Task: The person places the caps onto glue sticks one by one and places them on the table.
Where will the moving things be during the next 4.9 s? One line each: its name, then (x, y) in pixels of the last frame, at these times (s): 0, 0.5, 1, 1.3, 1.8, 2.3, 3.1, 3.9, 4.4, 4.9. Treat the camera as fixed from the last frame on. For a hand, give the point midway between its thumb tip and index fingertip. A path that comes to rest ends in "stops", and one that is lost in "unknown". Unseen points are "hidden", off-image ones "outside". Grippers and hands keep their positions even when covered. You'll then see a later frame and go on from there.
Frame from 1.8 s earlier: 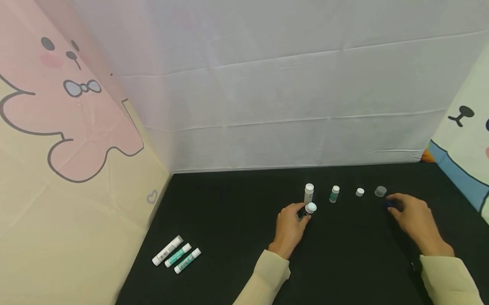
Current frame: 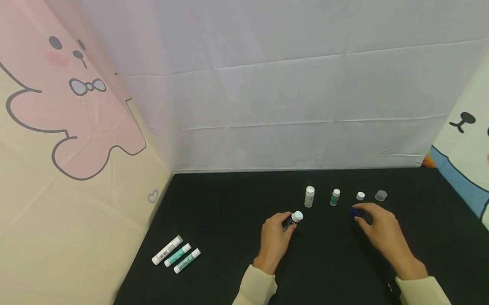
dark blue glue stick: (292, 220) (292, 222) (292, 222) (292, 223) (293, 224) (292, 226) (291, 227) (290, 232) (289, 235) (289, 237)
dark blue cap: (356, 213) (347, 215) (333, 216) (327, 217) (318, 218) (311, 221) (307, 223) (302, 230) (299, 233) (298, 236)
left hand: (293, 221) (294, 222) (294, 222) (295, 223) (296, 224) (296, 224) (297, 225) (297, 231) (294, 233) (292, 239)
right hand: (355, 212) (345, 214) (332, 215) (325, 216) (318, 218) (313, 221) (306, 225) (302, 230) (298, 234) (296, 237)

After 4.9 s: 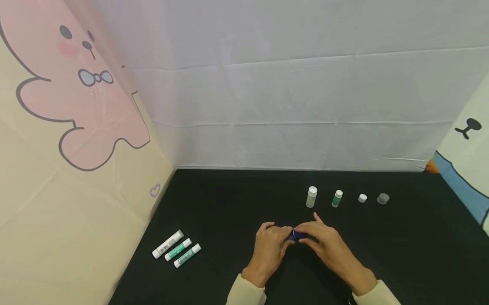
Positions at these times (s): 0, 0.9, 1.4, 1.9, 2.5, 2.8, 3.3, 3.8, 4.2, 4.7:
dark blue glue stick: (290, 236) hidden hidden (281, 232) (257, 231) (246, 228) (233, 227) (222, 231) (215, 239) (208, 247)
dark blue cap: (299, 235) (302, 238) (299, 235) (291, 228) (266, 226) (255, 224) (241, 221) (230, 225) (222, 233) (215, 241)
left hand: (293, 238) (297, 239) (294, 237) (285, 231) (261, 230) (249, 227) (235, 224) (225, 230) (217, 237) (210, 245)
right hand: (297, 236) (299, 240) (295, 236) (295, 230) (309, 229) (314, 229) (324, 227) (331, 227) (337, 226) (352, 222)

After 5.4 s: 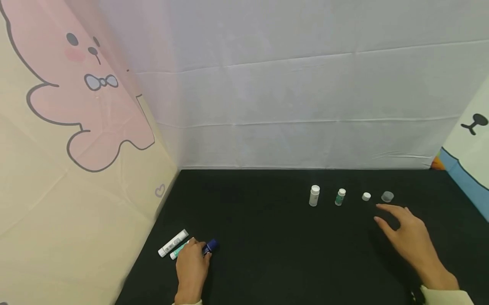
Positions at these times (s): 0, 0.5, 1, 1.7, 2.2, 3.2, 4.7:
dark blue glue stick: (206, 250) (205, 252) (205, 254) (198, 259) stops
left hand: (207, 250) (207, 252) (207, 255) (231, 228) (254, 214) (289, 199) (313, 194)
right hand: (377, 212) (384, 207) (389, 206) (391, 202) (386, 200) stops

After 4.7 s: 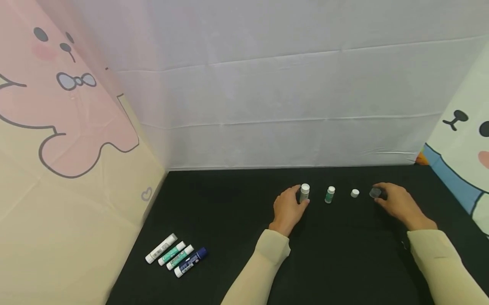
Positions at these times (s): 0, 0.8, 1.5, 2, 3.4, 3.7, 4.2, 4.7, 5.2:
white glue stick: (304, 194) (304, 194) (301, 194) (295, 197) (283, 206) (283, 208) (282, 210) (283, 212) (284, 214)
clear plastic cap: (376, 193) (376, 196) (375, 196) (375, 196) (362, 198) (357, 198) (349, 201) (337, 203) (325, 206)
left hand: (304, 192) (305, 192) (302, 194) (297, 195) (286, 204) (285, 206) (285, 208) (286, 211) (287, 214)
right hand: (377, 194) (375, 197) (373, 197) (373, 197) (361, 197) (356, 198) (347, 200) (336, 204) (324, 207)

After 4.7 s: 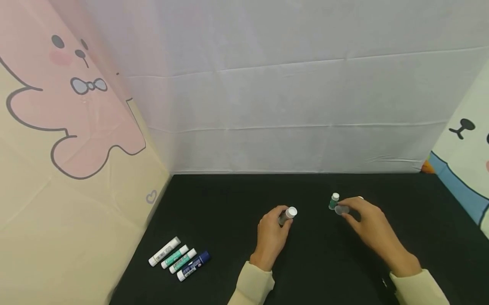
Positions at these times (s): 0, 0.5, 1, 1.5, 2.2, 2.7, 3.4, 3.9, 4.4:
white glue stick: (287, 217) (288, 219) (289, 221) (289, 222) (290, 225) (290, 226) (290, 231) (289, 235) (289, 237)
clear plastic cap: (342, 209) (329, 211) (319, 214) (311, 217) (304, 221) (302, 223) (300, 230) (298, 233) (297, 235)
left hand: (290, 216) (290, 219) (292, 221) (293, 222) (295, 224) (296, 225) (297, 229) (293, 235) (293, 237)
right hand: (340, 210) (328, 212) (317, 216) (310, 218) (302, 222) (300, 224) (298, 230) (297, 234) (296, 236)

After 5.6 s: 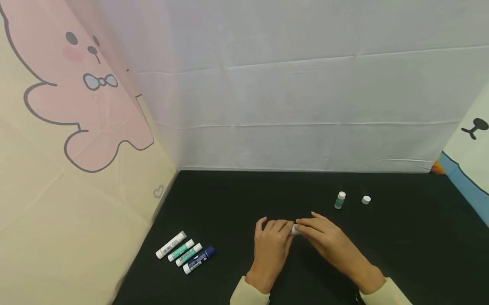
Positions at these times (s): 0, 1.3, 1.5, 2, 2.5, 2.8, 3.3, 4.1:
white glue stick: (291, 231) (257, 235) (249, 238) (238, 243) (231, 250) (228, 252) (226, 257) (227, 257)
clear plastic cap: (296, 230) (265, 232) (258, 235) (246, 240) (239, 245) (235, 248) (232, 253) (232, 253)
left hand: (294, 228) (259, 234) (252, 236) (241, 242) (232, 249) (229, 253) (226, 260) (229, 254)
right hand: (299, 232) (307, 233) (312, 232) (326, 229) (341, 226) (349, 224) (357, 222) (369, 217)

